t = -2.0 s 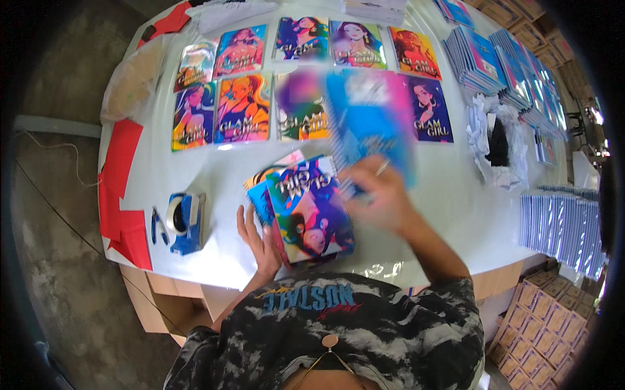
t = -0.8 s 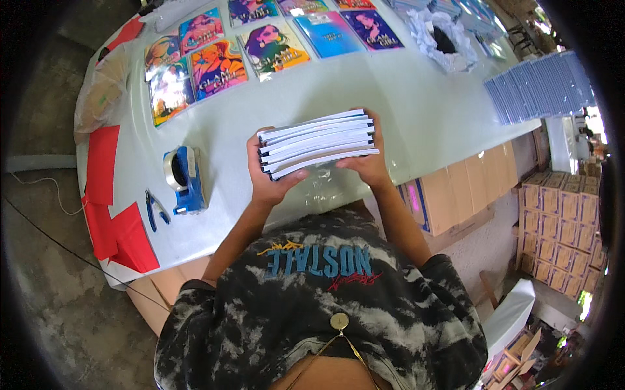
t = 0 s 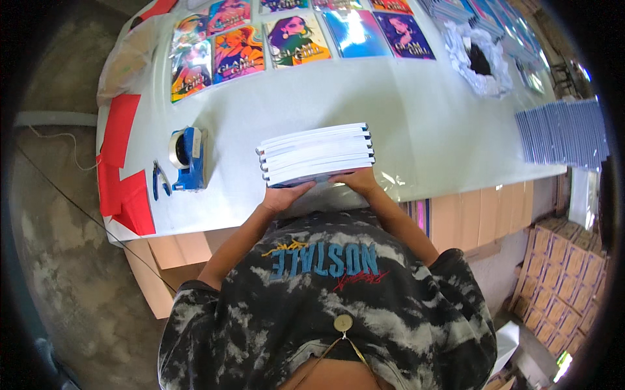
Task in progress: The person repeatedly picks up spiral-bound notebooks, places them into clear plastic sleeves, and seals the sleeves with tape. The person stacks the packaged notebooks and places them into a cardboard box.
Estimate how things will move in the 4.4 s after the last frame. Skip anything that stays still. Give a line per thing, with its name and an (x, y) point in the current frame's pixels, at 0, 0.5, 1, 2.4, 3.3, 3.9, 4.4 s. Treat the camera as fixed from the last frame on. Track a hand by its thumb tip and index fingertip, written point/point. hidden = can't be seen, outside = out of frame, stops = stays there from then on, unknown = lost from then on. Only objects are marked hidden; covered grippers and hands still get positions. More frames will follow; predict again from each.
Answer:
stack of spiral notebooks: (315, 155) (298, 123) (297, 131) (298, 129) (298, 129) (304, 127) (308, 127)
blue and pink spiral notebook: (318, 176) (298, 123) (297, 131) (298, 129) (298, 129) (304, 127) (308, 127)
clear plastic wrapping sheet: (327, 175) hidden hidden (328, 147) (314, 145) (324, 141) (316, 140)
left hand: (314, 184)/(304, 161) (282, 129)/(283, 144) (265, 142)/(253, 150) (234, 156)/(238, 155) (269, 134)/(263, 148) (315, 143)/(306, 109) (293, 142)/(279, 115)
right hand: (328, 179)/(339, 142) (314, 116)/(330, 136) (335, 128)/(348, 128) (402, 120)/(404, 120) (356, 120)/(358, 123) (307, 134)/(307, 140) (303, 142)/(308, 144)

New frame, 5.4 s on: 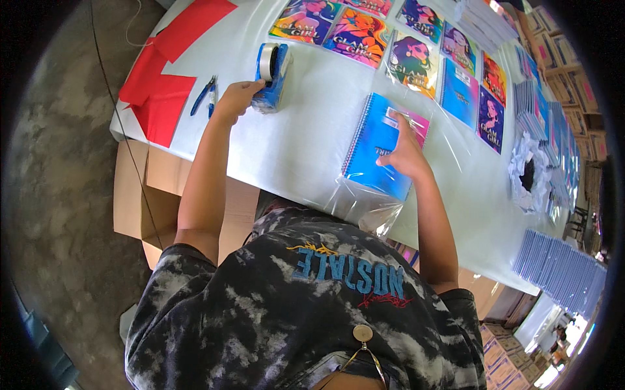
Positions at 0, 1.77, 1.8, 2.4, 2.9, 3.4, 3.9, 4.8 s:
stack of spiral notebooks: (387, 146) (414, 127) (413, 128) (417, 129) (414, 130) (411, 130) stops
clear plastic wrapping sheet: (383, 156) (404, 129) (403, 131) (406, 130) (402, 131) (399, 133) (401, 132) (396, 134)
left hand: (266, 84)/(260, 93) (386, 132)/(390, 111) (389, 135)/(394, 115) (427, 81)/(414, 36) (392, 134)/(411, 122) (256, 82)/(256, 94) (235, 76)/(242, 81) (393, 194)/(390, 195)
right hand: (379, 161)/(393, 114) (438, 122)/(451, 112) (438, 122)/(450, 113) (408, 139)/(410, 117) (414, 135)/(419, 127) (409, 141)/(409, 143) (411, 140)/(412, 146) (375, 117)/(399, 70)

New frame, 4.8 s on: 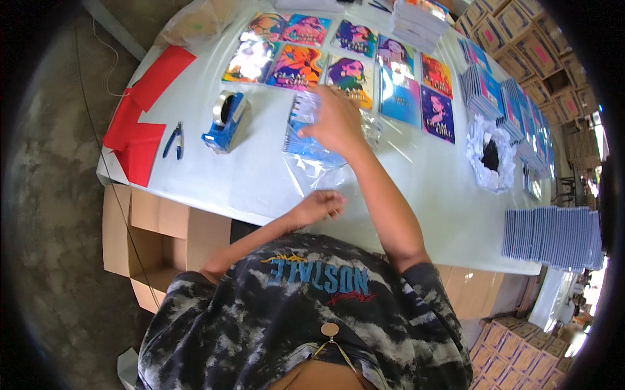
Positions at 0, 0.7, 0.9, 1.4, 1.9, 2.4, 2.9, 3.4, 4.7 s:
stack of spiral notebooks: (327, 132) (320, 127) (320, 127) (315, 123) (316, 127) (319, 126) (316, 130) (316, 130) (381, 180)
clear plastic wrapping sheet: (325, 144) (321, 121) (319, 125) (316, 118) (317, 124) (324, 122) (316, 130) (315, 130) (383, 181)
left hand: (343, 202)/(343, 205) (262, 44)/(268, 49) (209, 71)/(224, 54) (301, 131)/(302, 117) (302, 80)/(307, 55) (314, 132)/(325, 126) (202, 125)/(202, 130) (188, 156)/(189, 159) (365, 169)/(358, 155)
right hand: (302, 133)/(317, 87) (423, 47)/(416, 57) (332, 186)/(331, 159) (338, 111)/(367, 83) (319, 144)/(316, 121) (329, 132)/(336, 116) (323, 144)/(326, 152) (324, 144)/(328, 153) (373, 249)/(377, 230)

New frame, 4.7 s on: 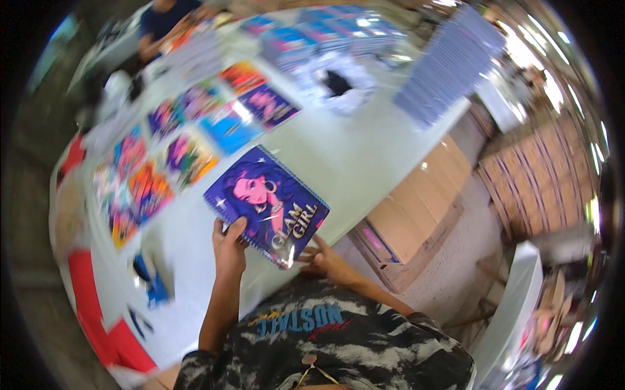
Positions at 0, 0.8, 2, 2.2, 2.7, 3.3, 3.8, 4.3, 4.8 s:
stack of spiral notebooks: (267, 206) (462, 26) hidden hidden hidden hidden hidden hidden hidden
cream notebook with sunglasses girl: (187, 159) (187, 159) (187, 159) (187, 159) (184, 159) (137, 208) (211, 232) stops
dark purple notebook with pink girl: (269, 105) (269, 105) (269, 105) (269, 105) (264, 104) (216, 191) (235, 199) stops
blue-backed notebook with violet cover: (230, 128) (230, 128) (230, 128) (230, 128) (230, 128) (230, 128) (221, 125) (202, 117) (226, 225)
notebook with orange ponytail girl: (148, 190) (148, 190) (148, 190) (148, 190) (148, 190) (148, 190) (147, 187) (132, 207) (132, 204)
clear plastic wrapping sheet: (267, 206) (462, 26) hidden hidden hidden hidden hidden hidden hidden
clear plastic wrapping sheet: hidden hidden (268, 240) (265, 234) (254, 228) stops
left hand: (242, 218)/(233, 209) (314, 163)/(288, 143) (243, 264)/(206, 264) (230, 270)/(196, 272) (181, 168)/(161, 176) (117, 232)/(124, 223) (148, 197)/(132, 200) (123, 204)/(110, 218) (117, 221)/(119, 224)
right hand: (312, 255)/(305, 235) (490, 42)/(495, 61) (292, 195)/(294, 175) (291, 190)/(298, 169) (260, 122)/(269, 105) (253, 198)/(242, 195) (222, 138)/(229, 121) (228, 113)/(221, 111) (256, 221)/(252, 209)

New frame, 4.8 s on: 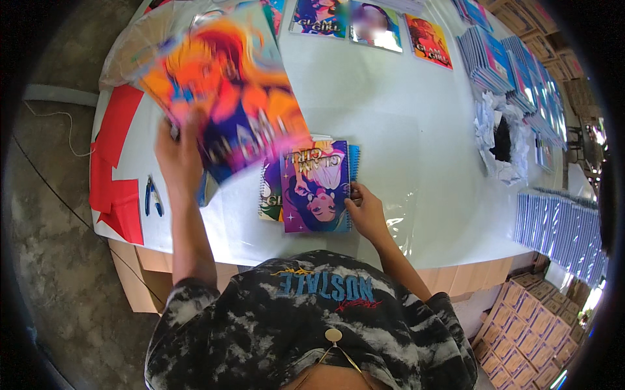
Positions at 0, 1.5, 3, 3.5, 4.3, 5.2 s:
blue-backed notebook with violet cover: (316, 186) (259, 144) (259, 144) (259, 144) (259, 144) hidden
notebook with orange ponytail girl: (227, 96) hidden (325, 142) hidden hidden hidden
notebook with headband girl: hidden (208, 1) (295, 194) (297, 194) hidden hidden
dark blue portrait notebook: (319, 17) (327, 41) (340, 78) (274, 124) (316, 197) (328, 220)
green and lilac portrait notebook: (376, 26) (382, 39) hidden hidden hidden hidden
red-orange notebook with blue back: (429, 41) (429, 41) (429, 41) (429, 41) (427, 41) (281, 187)
left hand: (192, 109)/(194, 110) (200, 4)/(197, 17) (270, 214)/(259, 228) (195, 198)/(181, 194) (309, 212)/(297, 186) (282, 196)/(254, 179)
right hand: (346, 201)/(350, 184) (336, 65)/(349, 43) (336, 97)/(345, 80) (325, 135)/(298, 127) (410, 63)/(416, 64) (339, 180)/(336, 179)

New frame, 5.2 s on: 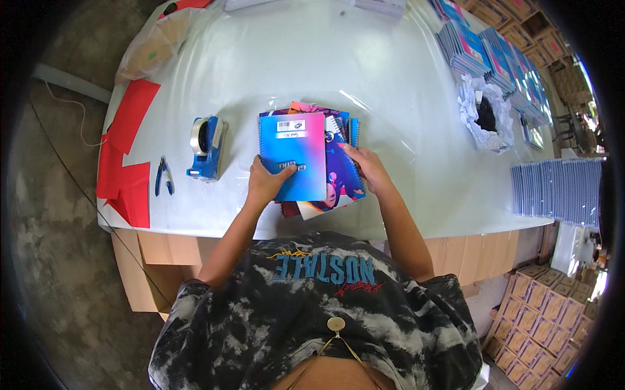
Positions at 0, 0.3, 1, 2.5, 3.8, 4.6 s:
red-orange notebook with blue back: (292, 156) (307, 166) (328, 214) (330, 152) stops
left hand: (292, 169)/(265, 158) (300, 177)/(272, 150) (303, 223)/(285, 155) (321, 173)/(310, 175) (275, 137)/(261, 127) (329, 175)/(332, 159)
right hand: (344, 147)/(340, 154) (330, 182)/(344, 151) (349, 235)/(377, 171) (343, 167)/(345, 181) (403, 159)/(409, 155) (326, 167)/(326, 168)

